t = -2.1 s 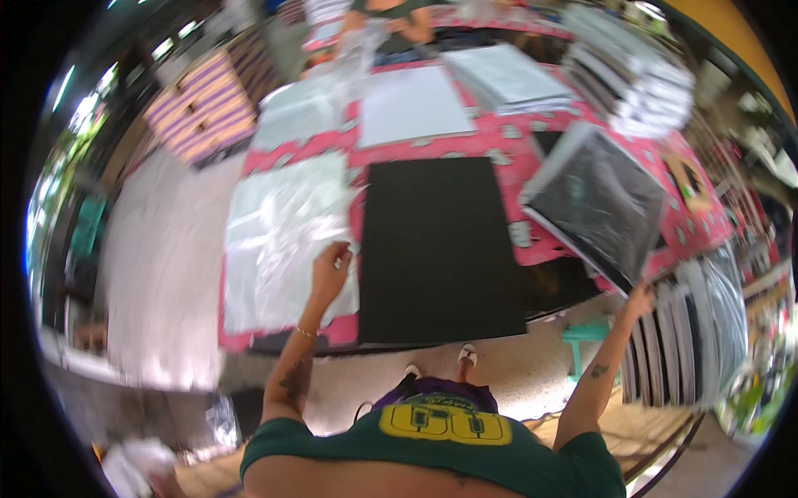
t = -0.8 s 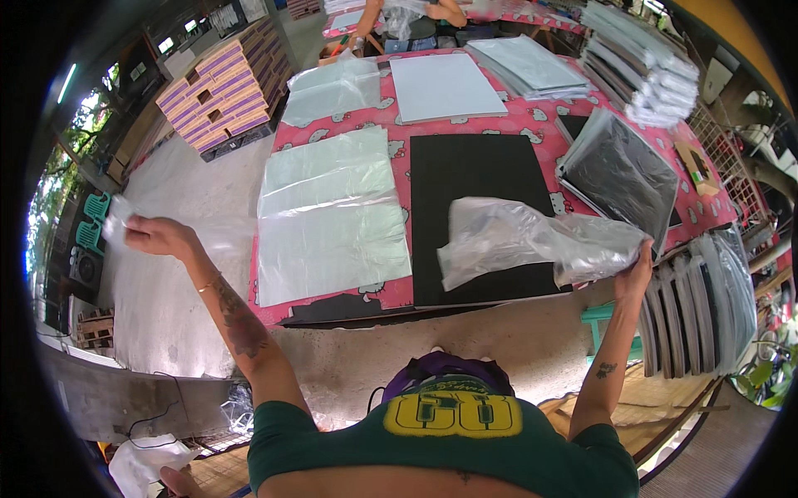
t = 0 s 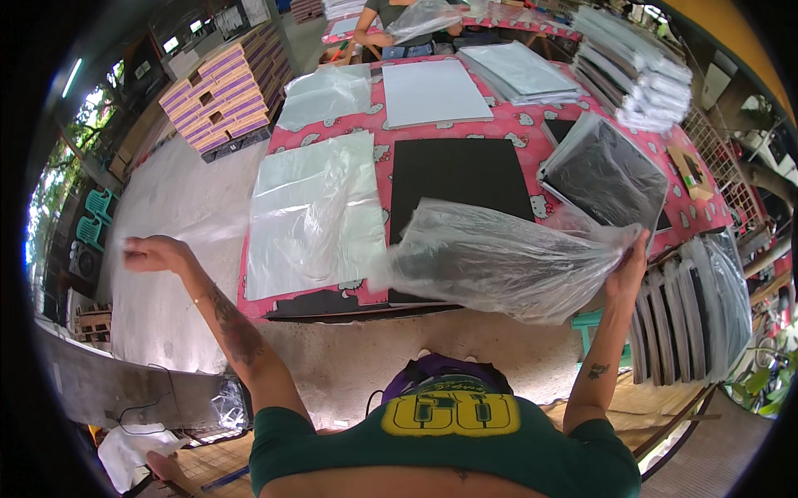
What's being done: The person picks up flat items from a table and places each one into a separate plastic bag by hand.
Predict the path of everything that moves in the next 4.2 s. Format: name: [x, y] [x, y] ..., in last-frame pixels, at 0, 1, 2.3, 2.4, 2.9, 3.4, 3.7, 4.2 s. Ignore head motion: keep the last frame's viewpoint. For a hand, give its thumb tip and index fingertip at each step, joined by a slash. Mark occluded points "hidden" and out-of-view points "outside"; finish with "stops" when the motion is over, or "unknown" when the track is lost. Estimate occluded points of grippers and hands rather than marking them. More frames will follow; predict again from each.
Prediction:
black and white board: [459, 184] [459, 184] [459, 184] [459, 184] [461, 225] [465, 163] [458, 108] [456, 109]
clear plastic bag: [505, 261] [460, 306] [478, 320] [489, 322] [470, 311] [487, 90] [466, 75] [468, 90]
clear plastic bag: [268, 224] [325, 240] stops
left hand: [143, 242]/[142, 242] [369, 283]/[382, 282] [352, 306]/[368, 294] [363, 329]/[372, 322] [382, 320]/[375, 294] [270, 134]/[273, 107] [339, 142]/[345, 134] [371, 172]/[368, 164]
right hand: [629, 228]/[615, 220] [506, 299]/[483, 271] [566, 311]/[546, 299] [573, 306]/[556, 299] [542, 297]/[549, 277] [658, 159]/[651, 139] [577, 138]/[571, 133] [526, 186]/[526, 178]

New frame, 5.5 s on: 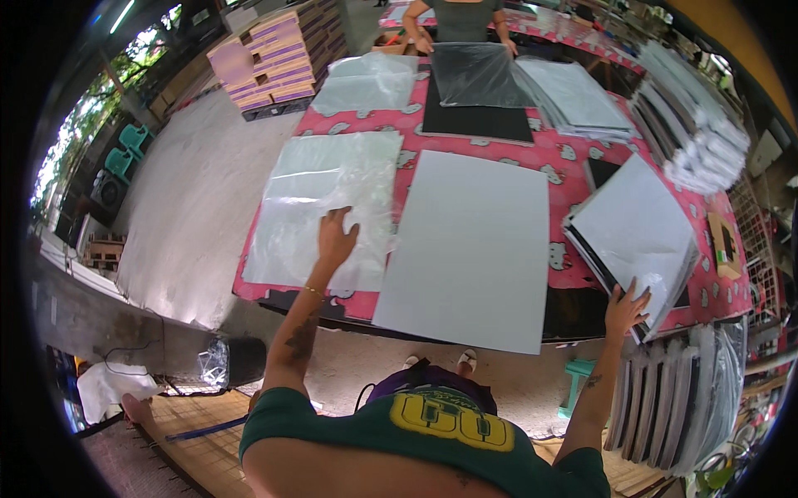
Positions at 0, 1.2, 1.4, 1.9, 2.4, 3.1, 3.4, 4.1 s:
black and white board: [471, 247] [471, 247] [471, 247] [471, 247] [471, 247] [471, 247] [472, 263] [448, 339]
clear plastic bag: [349, 218] [381, 293] [377, 297] [396, 366] [409, 370] [451, 382] [437, 372] [411, 439]
left hand: [355, 225]/[351, 208] [434, 307]/[428, 305] [421, 279]/[415, 279] [377, 311]/[389, 303] [361, 326]/[378, 309] [338, 325]/[355, 315] [354, 333]/[365, 315] [295, 301]/[309, 272]
right hand: [618, 288]/[636, 280] [473, 270]/[456, 269] [468, 297]/[458, 295] [464, 345]/[458, 315] [561, 322]/[554, 306] [592, 372]/[563, 361] [530, 364]/[536, 340] [643, 378]/[631, 334]

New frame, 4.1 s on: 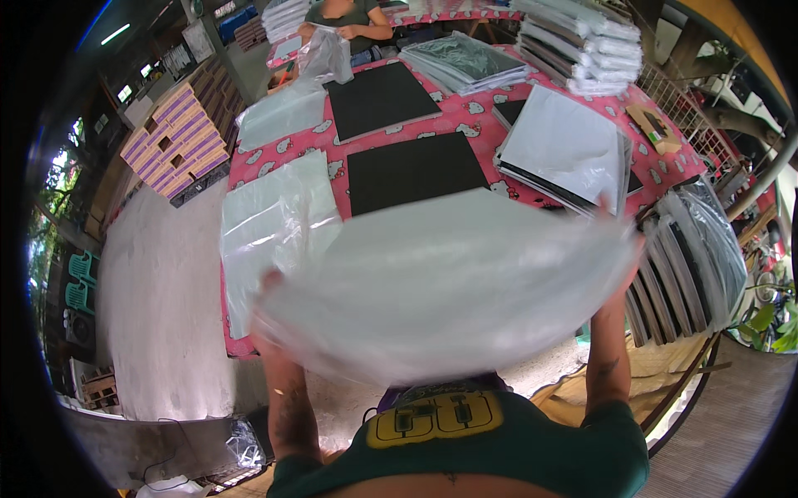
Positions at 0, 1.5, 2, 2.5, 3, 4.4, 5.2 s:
black and white board: [436, 274] [430, 102] [578, 137] [572, 145] stops
clear plastic bag: [443, 317] [431, 95] [579, 133] [572, 145] stops
clear plastic bag: hidden hidden hidden hidden [302, 250] [407, 250] [487, 230]
left hand: [287, 302]/[290, 270] [362, 181]/[361, 175] [504, 148]/[507, 149] [475, 166]/[471, 159] [303, 260]/[298, 271] [179, 273]/[180, 274] [459, 242]/[467, 246]
right hand: [624, 232]/[592, 204] [512, 176]/[513, 167] [619, 181]/[618, 184] [569, 198]/[574, 186] [354, 292]/[352, 262] [607, 228]/[596, 228] [508, 217]/[496, 203]

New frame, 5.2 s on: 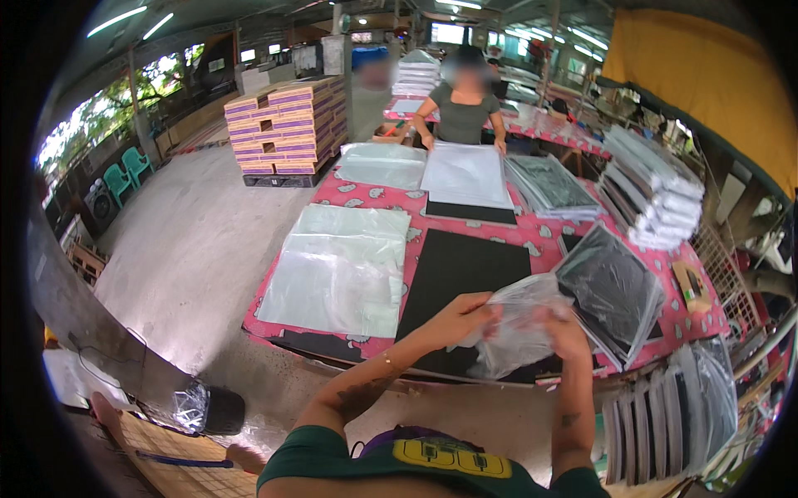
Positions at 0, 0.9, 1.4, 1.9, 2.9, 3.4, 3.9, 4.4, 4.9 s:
black and white board: [459, 284] [459, 284] [459, 284] [472, 308] [489, 242] [498, 217] [493, 256] [607, 271] [607, 287]
clear plastic bag: [521, 324] [408, 329] [462, 388] [455, 381] [490, 229] [508, 208] [498, 252] [608, 270] [608, 286]
left hand: [499, 324]/[502, 330] [342, 274]/[367, 272] [356, 368]/[361, 370] [385, 368]/[385, 356] [413, 278]/[416, 272] [422, 249]/[422, 244] [439, 271]/[442, 264] [535, 274]/[532, 279] [550, 271]/[546, 264]
right hand: [540, 319]/[534, 308] [525, 363]/[517, 354] [554, 386]/[543, 385] [524, 396]/[537, 375] [552, 317]/[552, 312] [570, 301]/[567, 294] [551, 307]/[548, 306] [630, 328]/[627, 328] [627, 343]/[633, 343]

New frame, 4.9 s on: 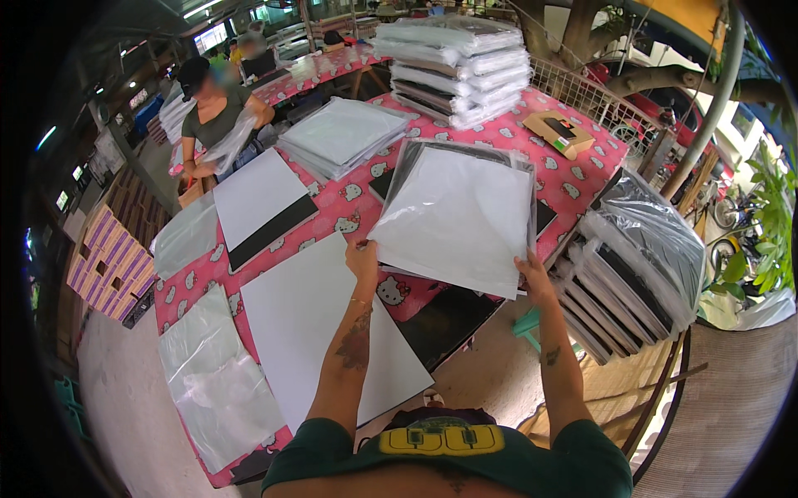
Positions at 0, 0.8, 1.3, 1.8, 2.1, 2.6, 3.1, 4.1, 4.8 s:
clear plastic bag: hidden hidden hidden [239, 431] [244, 443] [269, 428] [265, 470] [270, 460] [352, 494]
left hand: [381, 242]/[372, 236] [351, 231]/[349, 228] [275, 338]/[266, 329] [243, 393]/[241, 400] [220, 407]/[221, 408] [195, 404]/[185, 403] [276, 392]/[269, 388] [242, 444]/[228, 432] [295, 476]/[305, 466]
right hand: [521, 263]/[530, 251] [494, 295]/[506, 278] [521, 275]/[527, 268] [268, 394]/[271, 377] [272, 363]/[274, 352] [339, 369]/[333, 367] [325, 412]/[317, 407] [385, 360]/[396, 347] [422, 369]/[409, 376]

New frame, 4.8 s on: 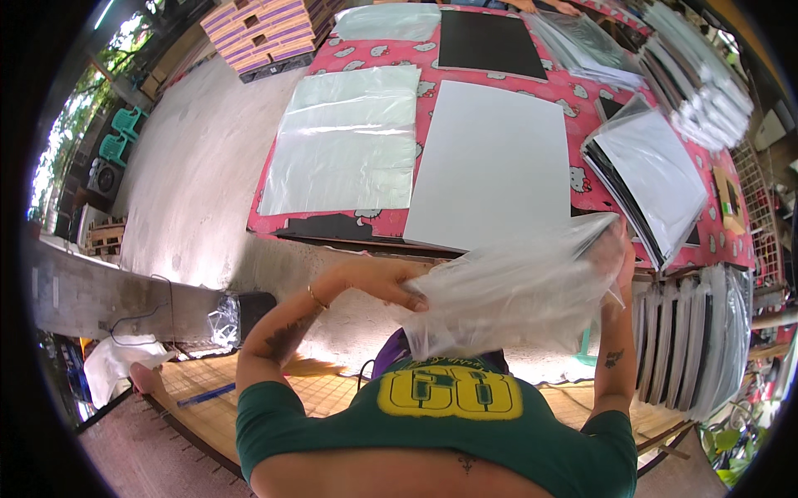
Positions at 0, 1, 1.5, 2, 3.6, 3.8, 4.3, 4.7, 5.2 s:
black and white board: [493, 164] [504, 179] [545, 213] [538, 65] [651, 177] stops
clear plastic bag: [517, 293] [488, 266] [623, 226] [570, 22] [651, 177] stops
clear plastic bag: hidden hidden hidden hidden [351, 141] [366, 141] [392, 150] [378, 171] [519, 233]
left hand: [408, 250]/[423, 248] [402, 244]/[404, 218] [347, 173]/[363, 130] [402, 68]/[408, 63] [372, 157]/[373, 163] [398, 172]/[387, 157] [430, 184]/[427, 183] [407, 188]/[407, 181] [234, 116]/[232, 114]
right hand: [607, 238]/[593, 236] [562, 280]/[576, 259] [677, 246]/[676, 216] [654, 118]/[647, 110] [449, 213]/[443, 213] [408, 175]/[399, 171] [457, 174]/[447, 175] [467, 208]/[460, 200] [631, 222]/[623, 207]

